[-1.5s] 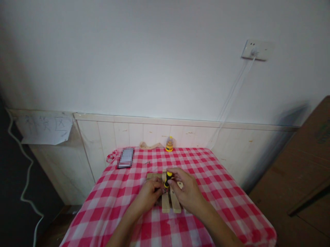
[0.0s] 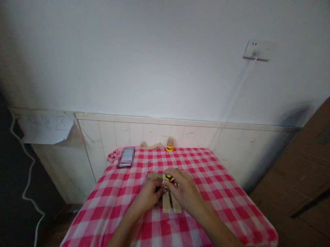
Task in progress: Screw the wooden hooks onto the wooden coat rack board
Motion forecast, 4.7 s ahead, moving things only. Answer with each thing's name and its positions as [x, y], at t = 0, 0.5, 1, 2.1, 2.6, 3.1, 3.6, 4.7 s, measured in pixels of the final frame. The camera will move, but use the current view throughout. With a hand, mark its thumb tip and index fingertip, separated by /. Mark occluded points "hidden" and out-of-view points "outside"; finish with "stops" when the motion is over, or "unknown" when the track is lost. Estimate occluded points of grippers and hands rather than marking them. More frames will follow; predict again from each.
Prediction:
right hand: [166, 179]/[162, 178] [165, 180]/[162, 178] [171, 183]/[159, 174] [171, 183]/[159, 171] [170, 183]/[160, 172] [168, 184]/[159, 174] [168, 182]/[160, 173] [168, 182]/[164, 172]

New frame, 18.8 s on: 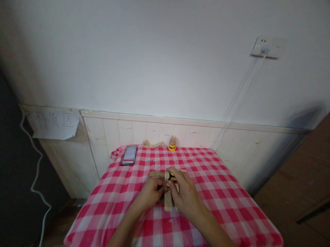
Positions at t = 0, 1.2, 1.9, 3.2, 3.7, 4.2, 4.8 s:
yellow and black screwdriver: [171, 179] [170, 178] [172, 177] [186, 166] [192, 176] [189, 172] [198, 154]
wooden coat rack with hooks: [170, 197] [170, 196] [172, 196] [175, 190] [175, 190] [175, 190] [174, 164]
flat brown printed packet: hidden hidden hidden [159, 196] [158, 191] [160, 193] [172, 178]
left hand: [169, 187]/[168, 194] [167, 187]/[169, 194] [166, 188]/[168, 193] [159, 185]/[163, 181] [156, 178]/[159, 171] [158, 185]/[159, 178] [162, 172]/[163, 174]
right hand: [172, 181]/[165, 169] [171, 182]/[166, 171] [171, 179]/[168, 165] [185, 162]/[186, 155] [190, 169]/[192, 169] [188, 166]/[189, 166] [198, 148]/[201, 151]

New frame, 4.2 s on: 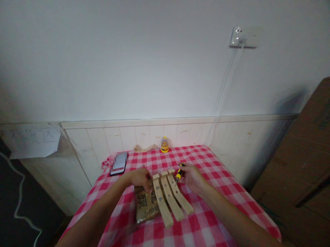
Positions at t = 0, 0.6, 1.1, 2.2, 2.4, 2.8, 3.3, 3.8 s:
yellow and black screwdriver: [180, 174] [190, 153] [198, 179] [169, 161] [170, 162] stops
wooden coat rack with hooks: [168, 194] [167, 166] [164, 170] [161, 171] stops
flat brown printed packet: [148, 201] [160, 184] [165, 184] stops
left hand: [149, 191]/[151, 184] [154, 177]/[155, 178] [141, 190]/[137, 183] [166, 188]/[168, 180] [169, 191]/[167, 180] [171, 193]/[167, 180] [170, 191]/[168, 178] [171, 191]/[170, 177]
right hand: [178, 167]/[179, 167] [189, 147]/[192, 150] [195, 172]/[197, 169] [169, 161]/[169, 154] [169, 163]/[169, 156] [168, 164]/[168, 156] stops

